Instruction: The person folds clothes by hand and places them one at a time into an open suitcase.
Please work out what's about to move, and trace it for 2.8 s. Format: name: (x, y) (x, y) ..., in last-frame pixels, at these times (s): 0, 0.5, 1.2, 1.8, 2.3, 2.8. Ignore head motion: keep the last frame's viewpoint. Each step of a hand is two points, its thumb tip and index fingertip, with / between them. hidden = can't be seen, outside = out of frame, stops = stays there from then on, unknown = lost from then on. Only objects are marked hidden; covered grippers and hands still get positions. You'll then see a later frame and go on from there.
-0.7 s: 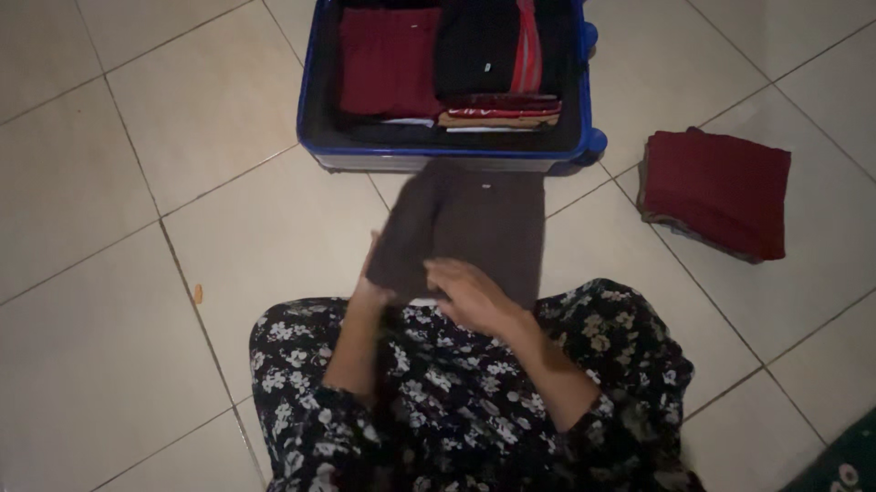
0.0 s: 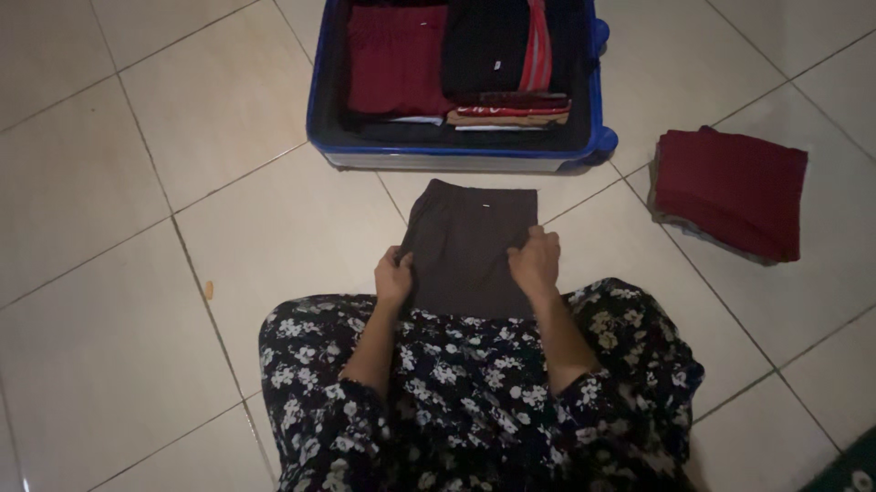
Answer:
left hand: (408, 255)/(405, 252) (405, 246)/(410, 243) (416, 257)/(413, 253) (462, 262)/(443, 226) (430, 266)/(410, 235) (434, 269)/(431, 265)
right hand: (512, 252)/(531, 233) (512, 262)/(526, 256) (514, 256)/(524, 245) (464, 276)/(474, 242) (503, 256)/(529, 233) (498, 276)/(510, 262)

